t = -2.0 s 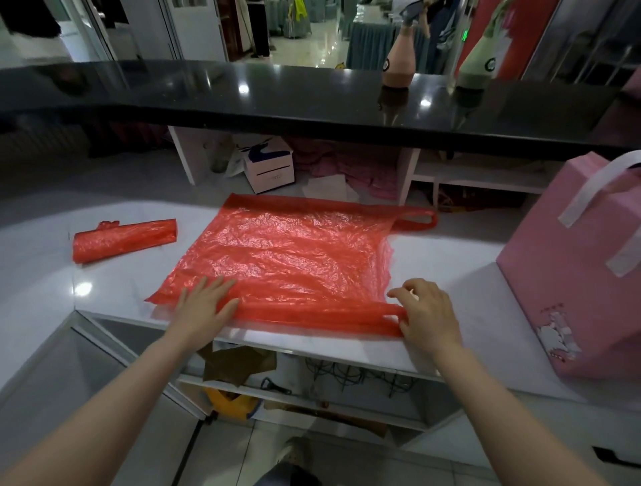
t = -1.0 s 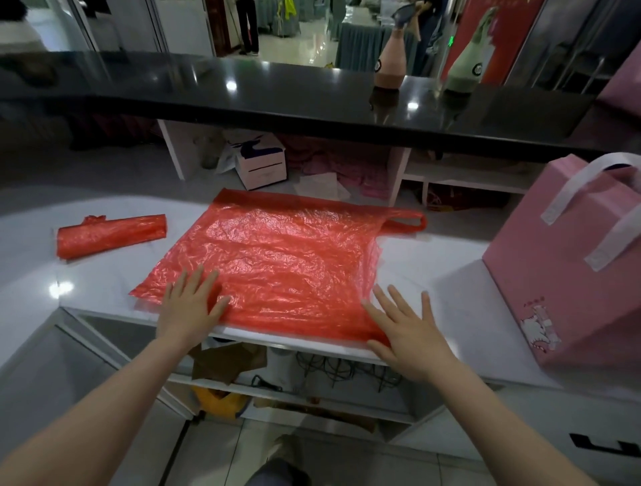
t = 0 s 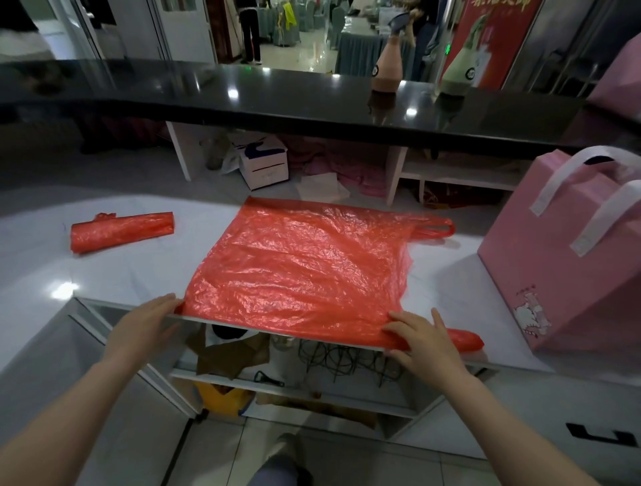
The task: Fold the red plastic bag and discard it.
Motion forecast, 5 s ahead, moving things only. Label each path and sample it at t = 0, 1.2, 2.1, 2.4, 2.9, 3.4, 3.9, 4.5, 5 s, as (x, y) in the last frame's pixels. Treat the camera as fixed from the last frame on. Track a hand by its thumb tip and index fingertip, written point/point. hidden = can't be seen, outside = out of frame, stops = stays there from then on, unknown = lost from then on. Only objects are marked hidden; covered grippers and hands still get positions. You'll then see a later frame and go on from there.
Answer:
red plastic bag: (309, 271) (275, 250) (261, 240) (265, 240) (271, 243) (272, 254) stops
left hand: (177, 329)/(182, 299) (144, 232)/(149, 227) (172, 241)/(175, 239) (173, 244)/(163, 217) (171, 248)/(172, 232) (231, 231)/(222, 214) (218, 246)/(199, 231) (240, 249)/(226, 228) (240, 248)/(226, 228)
right hand: (383, 349)/(380, 322) (353, 280)/(381, 258) (329, 238)/(333, 244) (341, 231)/(347, 241) (339, 228)/(346, 244) (334, 247)/(348, 255) (325, 237)/(349, 252) (343, 204)/(349, 228) (349, 200)/(356, 203)

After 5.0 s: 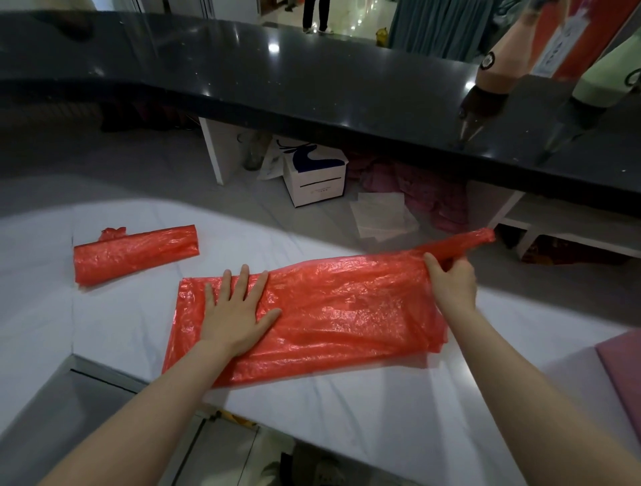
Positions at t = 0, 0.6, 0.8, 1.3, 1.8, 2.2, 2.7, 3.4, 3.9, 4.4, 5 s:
red plastic bag: (316, 314) (315, 320) (319, 317) (322, 318) (325, 322) (334, 321) (329, 321) (329, 328) (332, 330) (339, 323) (342, 325)
left hand: (279, 305)/(262, 267) (277, 306)/(262, 268) (275, 306)/(259, 267) (278, 294)/(269, 258) (256, 320)/(235, 277) (258, 317)/(234, 277) (207, 294)/(191, 287) (210, 302)/(204, 304) (259, 330)/(238, 288) (261, 320)/(240, 281) (256, 324)/(236, 283)
right hand: (428, 253)/(434, 253) (431, 270)/(490, 252) (433, 272)/(472, 254) (423, 258)/(446, 232) (367, 297)/(376, 266) (417, 278)/(429, 264) (393, 282)/(398, 256) (379, 306)/(390, 275) (371, 314)/(385, 277) (368, 313)/(371, 277) (429, 297)/(443, 274)

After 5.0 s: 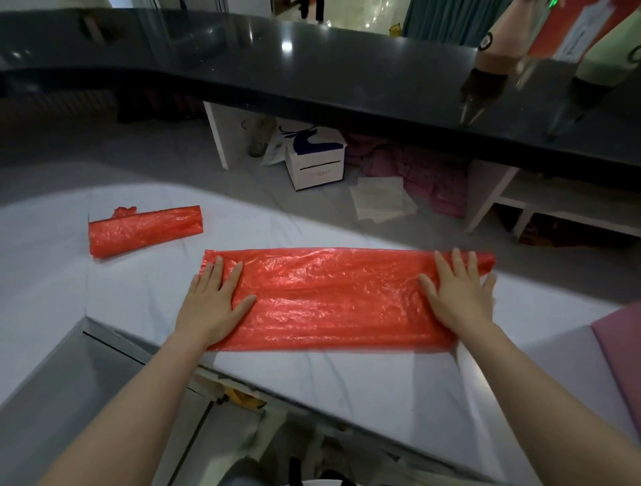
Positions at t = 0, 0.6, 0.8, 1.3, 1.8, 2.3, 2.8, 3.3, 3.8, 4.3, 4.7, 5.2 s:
red plastic bag: (335, 299) (291, 292) (286, 304) (295, 309) (298, 314) (317, 298) (316, 296) (318, 296) (317, 297) (316, 298) (315, 299) (320, 292)
left hand: (253, 295)/(236, 258) (213, 298)/(207, 274) (192, 340)/(203, 311) (192, 381)/(205, 346) (201, 367)/(211, 352) (238, 361)/(243, 349) (257, 328)/(251, 333) (252, 331)/(241, 341) (263, 368)/(283, 333) (259, 394)/(282, 332) (253, 366)/(267, 326) (254, 333)/(258, 322)
right hand: (421, 273)/(437, 252) (232, 374)/(269, 324) (261, 386)/(288, 342) (235, 403)/(243, 352) (303, 418)/(296, 376) (329, 401)/(326, 391) (343, 383)/(344, 406) (350, 373)/(349, 389) (347, 376)/(355, 382) (310, 405)/(352, 359) (347, 399)/(344, 375) (354, 379)/(350, 394)

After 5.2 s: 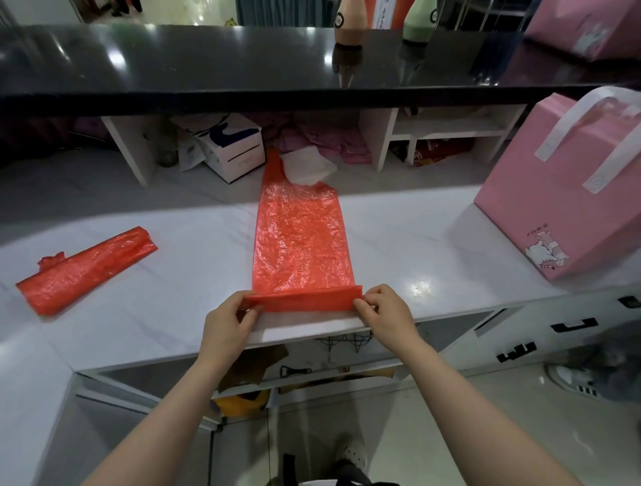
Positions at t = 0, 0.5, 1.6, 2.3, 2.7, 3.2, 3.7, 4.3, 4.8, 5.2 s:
red plastic bag: (301, 246) (303, 251) (308, 259) (308, 257) (309, 260) (262, 262) (269, 267) (266, 267) (265, 267) (254, 274)
left hand: (260, 305)/(260, 294) (261, 291)/(251, 287) (280, 339)/(279, 292) (259, 298)/(260, 284) (257, 297)/(257, 282) (197, 305)/(178, 284) (206, 327)/(214, 308) (217, 329)/(224, 298) (228, 314)/(214, 287) (241, 351)/(237, 308)
right hand: (355, 298)/(356, 311) (355, 301)/(362, 315) (355, 325)/(347, 311) (357, 296)/(356, 286) (347, 308)/(348, 303) (255, 347)/(250, 316) (243, 341)/(230, 327) (304, 320)/(299, 321) (316, 286)/(320, 283) (301, 335)/(303, 283)

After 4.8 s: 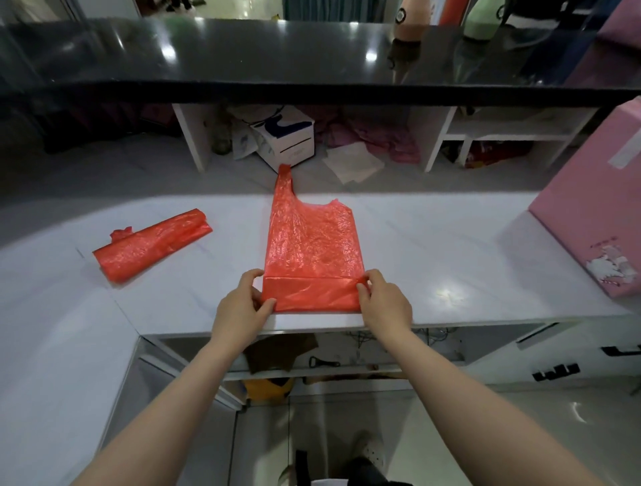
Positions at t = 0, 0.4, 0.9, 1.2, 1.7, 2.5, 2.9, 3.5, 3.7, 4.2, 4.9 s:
red plastic bag: (314, 257) (303, 262) (306, 267) (310, 270) (307, 281) (313, 283) (310, 286) (310, 294) (311, 294) (312, 295) (309, 300)
left hand: (276, 298)/(265, 271) (287, 334)/(284, 293) (265, 319)/(267, 305) (272, 295)/(256, 274) (275, 338)/(273, 294) (268, 305)/(261, 275) (286, 327)/(288, 287) (271, 298)/(260, 276) (272, 292)/(258, 263) (284, 310)/(285, 278) (269, 302)/(255, 276)
right hand: (362, 280)/(365, 277) (345, 325)/(349, 275) (360, 319)/(355, 310) (356, 287)/(365, 272) (355, 334)/(355, 297) (359, 296)/(357, 296) (347, 332)/(350, 275) (357, 292)/(370, 311) (358, 280)/(368, 304) (339, 319)/(336, 274) (360, 294)/(361, 298)

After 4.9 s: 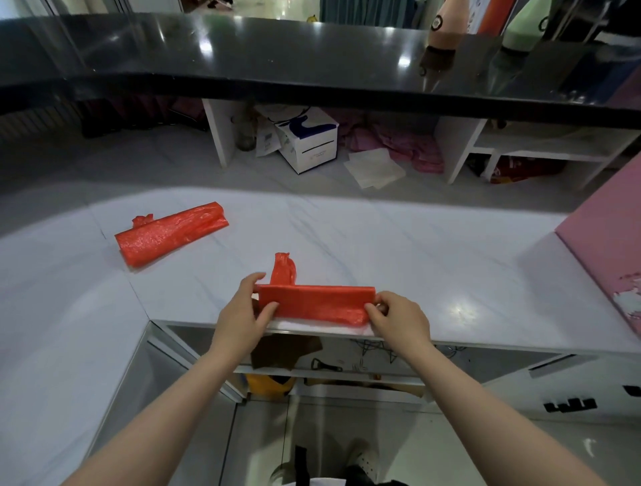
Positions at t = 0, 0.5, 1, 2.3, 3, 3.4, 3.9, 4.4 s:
red plastic bag: (316, 303) (318, 305) (321, 299) (304, 296) (78, 260) outside (61, 285) (357, 250)
folded red plastic bag: (170, 233) (170, 233) (170, 233) (170, 233) (170, 233) (174, 230) (219, 254) (446, 306)
left hand: (276, 301)/(265, 273) (289, 307)/(281, 279) (277, 307)/(282, 298) (270, 301)/(281, 272) (66, 313)/(79, 302) outside/(6, 358) (69, 322)/(69, 313) (327, 273)/(346, 233)
right hand: (368, 302)/(368, 307) (356, 342)/(351, 307) (360, 299)/(362, 306) (334, 265)/(338, 243) (200, 266)/(185, 240) (136, 264)/(131, 236) (189, 275)/(173, 271) (438, 315)/(430, 285)

